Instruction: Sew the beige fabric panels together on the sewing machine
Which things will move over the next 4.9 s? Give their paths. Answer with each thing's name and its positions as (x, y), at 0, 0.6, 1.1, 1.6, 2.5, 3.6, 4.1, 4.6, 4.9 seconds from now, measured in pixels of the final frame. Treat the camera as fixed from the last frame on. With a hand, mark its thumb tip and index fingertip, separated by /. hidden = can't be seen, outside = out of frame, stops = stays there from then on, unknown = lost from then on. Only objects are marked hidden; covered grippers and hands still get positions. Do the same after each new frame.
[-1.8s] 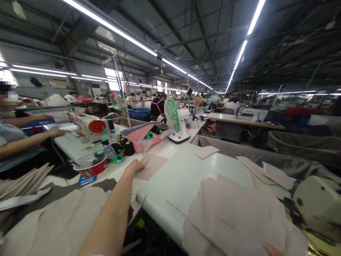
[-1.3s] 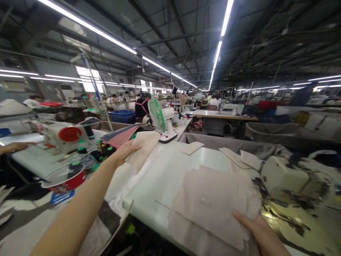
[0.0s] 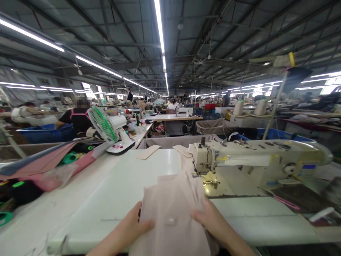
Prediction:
stack of beige fabric panels: (172, 217) (249, 204) (248, 183) (249, 190) stops
beige fabric panel: hidden hidden hidden hidden (186, 206) (184, 195) stops
right hand: (192, 211)/(189, 193) (264, 192)/(256, 180) (246, 186)/(243, 179) (225, 195)/(225, 194) outside/(197, 215) (203, 198)/(198, 195) (203, 199)/(199, 198) (204, 200)/(200, 201) (205, 201)/(200, 203)

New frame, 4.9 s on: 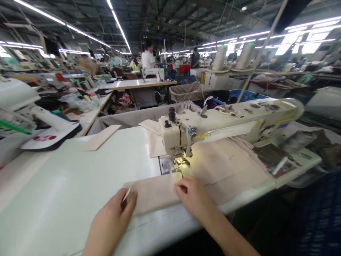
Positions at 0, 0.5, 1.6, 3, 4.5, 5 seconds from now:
beige fabric panel: (155, 192) (155, 197) (157, 202) (158, 202) (158, 198) (160, 196)
left hand: (135, 194)/(131, 202) (129, 194)/(124, 205) (130, 204)/(128, 204) (127, 201)/(127, 194) unknown
right hand: (180, 187)/(175, 192) (181, 188)/(177, 193) (181, 190)/(178, 187) (182, 191)/(180, 187) (183, 187)/(178, 184) (183, 188)/(181, 189)

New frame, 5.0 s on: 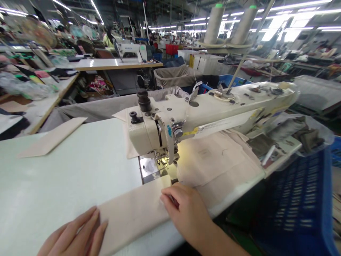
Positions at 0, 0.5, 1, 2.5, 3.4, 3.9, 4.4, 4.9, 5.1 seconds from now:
beige fabric panel: (134, 213) (133, 218) (117, 240) (129, 219) (126, 223) (131, 221) (131, 222) (122, 244) (125, 241)
right hand: (165, 197)/(162, 199) (156, 243)/(155, 211) (169, 204)/(158, 196) (162, 197)/(163, 180) (167, 206)/(162, 181) (169, 206)/(162, 169) (166, 198)/(162, 177) (88, 234)/(89, 227) (92, 228)/(97, 219)

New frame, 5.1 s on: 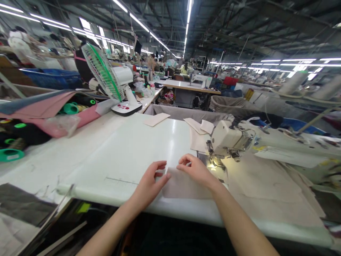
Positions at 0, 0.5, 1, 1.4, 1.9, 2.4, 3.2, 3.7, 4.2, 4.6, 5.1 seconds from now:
beige fabric panel: (189, 186) (192, 183) (194, 181) (187, 187) (204, 200) (209, 195) (207, 194) (208, 199) (226, 176) (225, 169) (229, 170)
left hand: (168, 173)/(167, 164) (175, 186)/(170, 165) (177, 170)/(175, 172) (169, 163)/(164, 164) (195, 167)/(203, 168) (214, 165)/(210, 170) (217, 166)/(204, 170) (214, 165)/(203, 163) (197, 178)/(190, 171) (187, 175)/(175, 174) (188, 172)/(183, 174)
right hand: (176, 167)/(177, 165) (182, 161)/(186, 162) (192, 155)/(194, 157) (194, 160)/(197, 162) (201, 169)/(208, 171) (217, 162)/(221, 169) (213, 163)/(218, 169) (216, 165)/(216, 172) (265, 150)/(258, 155) (272, 150)/(263, 153) (278, 154)/(271, 153)

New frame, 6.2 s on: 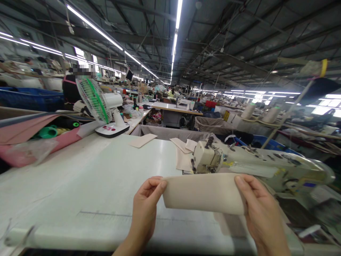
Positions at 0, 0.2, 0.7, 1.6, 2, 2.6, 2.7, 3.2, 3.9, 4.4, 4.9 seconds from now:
beige fabric panel: (202, 193) (202, 194) (188, 198) (181, 195) (183, 199) (181, 197) (181, 197) (177, 195) (176, 192) (173, 186) (173, 185)
left hand: (165, 182)/(163, 189) (165, 181)/(162, 189) (163, 178)/(157, 178) (169, 191)/(179, 196) (184, 199)/(181, 190) (165, 200)/(170, 190) (166, 198)/(170, 191) (191, 207)/(195, 192) (195, 204)/(199, 190) (193, 196)/(195, 184) (193, 196)/(196, 184)
right hand: (237, 177)/(233, 179) (236, 180)/(232, 182) (215, 187)/(216, 194) (201, 190)/(196, 194) (192, 187)/(193, 193) (200, 199)/(196, 193) (200, 199)/(196, 193) (193, 213)/(192, 196) (198, 207)/(196, 195) (196, 198)/(194, 190) (197, 198)/(195, 190)

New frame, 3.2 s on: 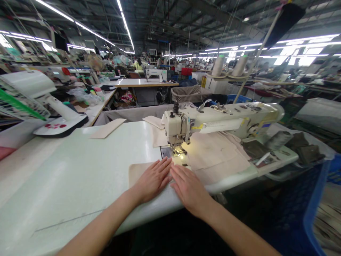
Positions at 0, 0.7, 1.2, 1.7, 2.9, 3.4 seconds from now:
beige fabric panel: (155, 174) (153, 172) (150, 168) (149, 167) (145, 171) (152, 163)
left hand: (170, 178)/(174, 165) (174, 174)/(177, 161) (172, 168)/(173, 157) (172, 169)/(174, 157) (170, 173)/(174, 164) (163, 179)/(168, 180)
right hand: (172, 183)/(170, 169) (177, 176)/(174, 167) (174, 170)/(172, 163) (175, 169)/(172, 163) (172, 177)/(170, 171) (172, 183)/(167, 174)

